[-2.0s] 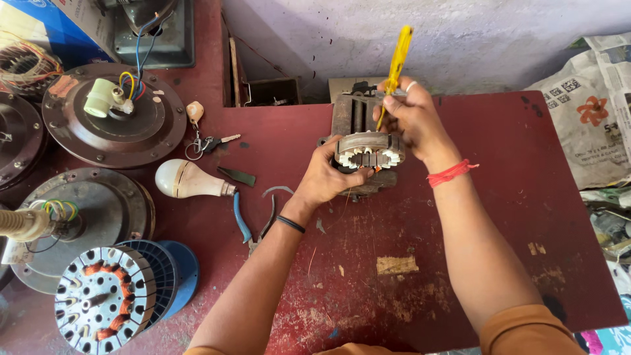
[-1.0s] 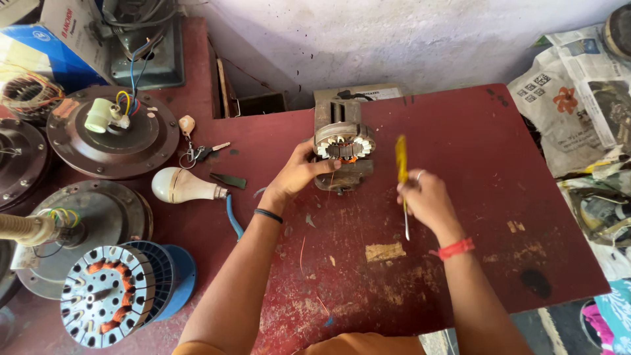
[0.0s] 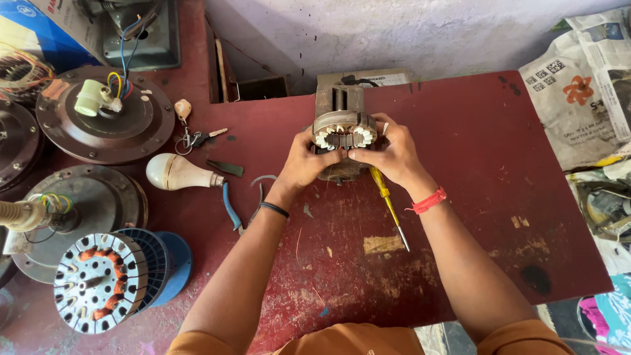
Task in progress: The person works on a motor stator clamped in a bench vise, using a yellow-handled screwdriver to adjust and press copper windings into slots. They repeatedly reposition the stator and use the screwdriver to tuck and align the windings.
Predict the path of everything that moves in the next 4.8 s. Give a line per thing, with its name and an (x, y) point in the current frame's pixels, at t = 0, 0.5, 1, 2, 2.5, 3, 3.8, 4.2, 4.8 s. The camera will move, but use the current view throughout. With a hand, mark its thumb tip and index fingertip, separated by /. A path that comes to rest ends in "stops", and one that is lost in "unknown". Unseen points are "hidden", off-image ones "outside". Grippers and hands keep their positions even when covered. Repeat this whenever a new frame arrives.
thin copper wire strand: (298, 251) (298, 251) (298, 251) (310, 225) (321, 244) (324, 244) (326, 241) (324, 242) (321, 243)
left hand: (345, 155)/(343, 134) (345, 160)/(331, 123) (327, 217)/(324, 205) (310, 185)/(323, 196) (326, 154)/(332, 169) (335, 152)/(342, 169) (336, 151)/(340, 176) (339, 149)/(342, 175) (337, 152)/(341, 180)
right hand: (351, 155)/(355, 136) (353, 157)/(361, 132) (340, 175)/(339, 159) (341, 172)/(342, 162) (346, 163)/(352, 153) (354, 162)/(356, 151) (352, 155)/(377, 122) (350, 158)/(351, 129) (349, 158)/(355, 134)

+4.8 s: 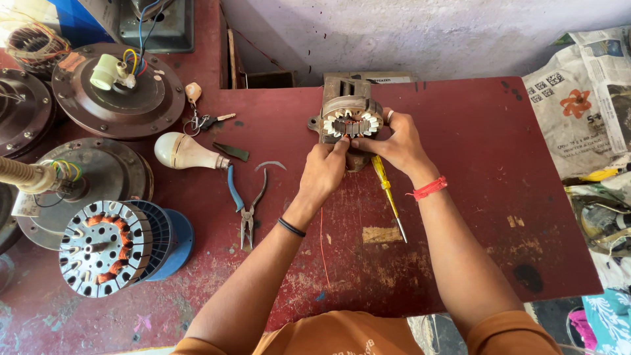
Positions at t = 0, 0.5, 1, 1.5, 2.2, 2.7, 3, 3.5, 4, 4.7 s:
thin copper wire strand: (321, 227) (319, 233) (310, 235) (311, 235) (314, 235) (312, 229) stops
left hand: (344, 136)/(346, 165) (341, 140)/(345, 167) (338, 148)/(334, 169) (338, 137)/(332, 167) (337, 150)/(331, 174) (338, 148)/(308, 120) (355, 144)/(346, 102) (355, 143)/(356, 116) (352, 142)/(353, 112) (353, 140)/(352, 113)
right hand: (355, 143)/(363, 120) (352, 142)/(350, 123) (355, 142)/(355, 117) (357, 143)/(359, 111) (356, 143)/(358, 123) (353, 146)/(355, 121) (352, 151)/(363, 115) (357, 149)/(364, 114) (362, 137)/(364, 124) (363, 135)/(365, 122)

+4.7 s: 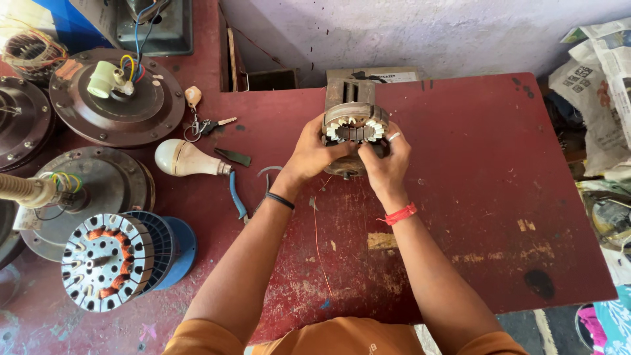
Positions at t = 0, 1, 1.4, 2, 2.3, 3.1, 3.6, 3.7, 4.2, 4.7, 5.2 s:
thin copper wire strand: (317, 235) (317, 235) (317, 235) (317, 235) (317, 235) (320, 247) (321, 232) (322, 230) (322, 225) (327, 212) (330, 230)
left hand: (355, 147)/(354, 118) (352, 148)/(354, 120) (354, 148)/(353, 120) (354, 149)/(350, 118) (341, 176)/(318, 134) (322, 266)/(324, 274) (326, 255)/(327, 271) (328, 253)/(328, 270) (324, 244)/(325, 261) (334, 217)/(331, 234) (341, 197)/(341, 208)
right hand: (366, 142)/(367, 128) (360, 146)/(362, 121) (361, 149)/(361, 122) (358, 149)/(361, 124) (360, 155)/(364, 126) (360, 164)/(380, 152) (343, 179)/(345, 165) (343, 181)/(345, 165) (344, 186)/(345, 165) (341, 180)/(351, 156) (344, 172)/(351, 159)

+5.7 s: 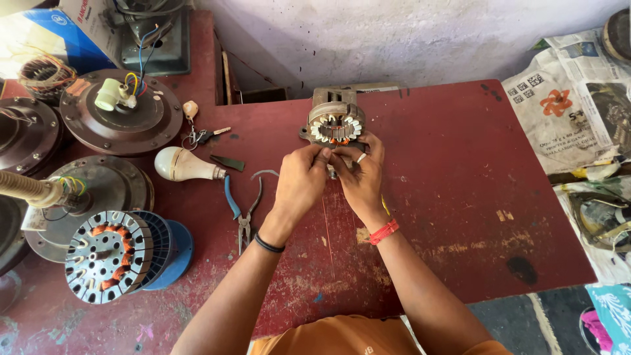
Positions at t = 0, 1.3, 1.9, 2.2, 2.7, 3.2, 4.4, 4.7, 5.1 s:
thin copper wire strand: (327, 227) (329, 224) (322, 223) (326, 225) (321, 226) (324, 227) (312, 228) stops
left hand: (328, 148)/(330, 157) (336, 145)/(333, 156) (336, 144)/(332, 157) (333, 141)/(333, 158) (330, 141)/(332, 165) (331, 139)/(333, 166) (340, 142)/(329, 102) (339, 143)/(337, 113) (340, 141)/(339, 115)
right hand: (331, 157)/(335, 152) (343, 147)/(355, 115) (346, 143)/(345, 123) (346, 139)/(352, 116) (344, 141)/(349, 116) (345, 142)/(343, 119) (344, 146)/(344, 123) (346, 142)/(346, 121) (345, 141)/(348, 118)

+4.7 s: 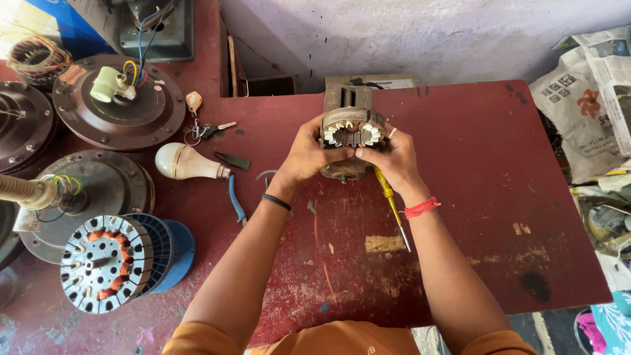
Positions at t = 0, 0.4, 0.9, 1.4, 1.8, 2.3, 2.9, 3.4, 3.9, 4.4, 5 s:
thin copper wire strand: (317, 239) (317, 239) (317, 239) (317, 239) (317, 239) (317, 239) (332, 258) (329, 213) (340, 236) stops
left hand: (352, 153)/(351, 120) (353, 150)/(353, 122) (351, 152)/(351, 122) (350, 153)/(349, 123) (352, 153)/(346, 116) (328, 231)/(322, 212) (335, 273)/(336, 293) (327, 190)/(334, 209) (343, 157)/(355, 178) (348, 155)/(350, 177) (350, 153)/(351, 175)
right hand: (359, 152)/(360, 128) (359, 151)/(363, 126) (361, 152)/(364, 126) (362, 151)/(363, 131) (360, 150)/(362, 131) (373, 158)/(388, 138) (345, 177)/(345, 168) (354, 163)/(357, 158) (360, 156)/(366, 151) (359, 156)/(382, 125) (361, 155)/(359, 132)

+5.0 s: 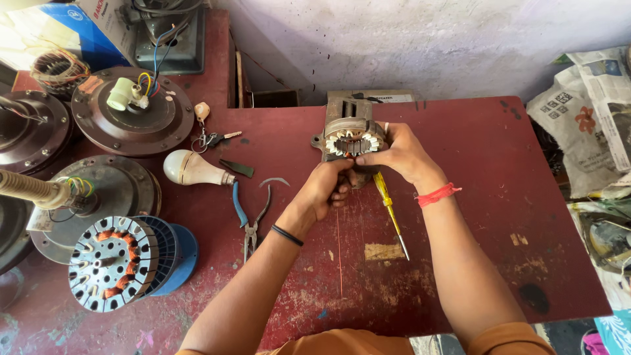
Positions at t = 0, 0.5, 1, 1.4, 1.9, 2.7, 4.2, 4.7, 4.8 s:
thin copper wire strand: (339, 239) (332, 239) (322, 242) (319, 242) (334, 232) stops
left hand: (348, 159)/(349, 180) (345, 156)/(353, 184) (337, 173)/(333, 197) (335, 182)/(318, 192) (357, 160)/(353, 129) (354, 160)/(349, 135) (350, 168)/(341, 143) (349, 167)/(341, 139) (348, 165)/(341, 137)
right hand: (359, 161)/(357, 139) (355, 160)/(354, 138) (362, 161)/(359, 142) (359, 160)/(358, 143) (364, 161)/(369, 135) (362, 158)/(364, 144) stops

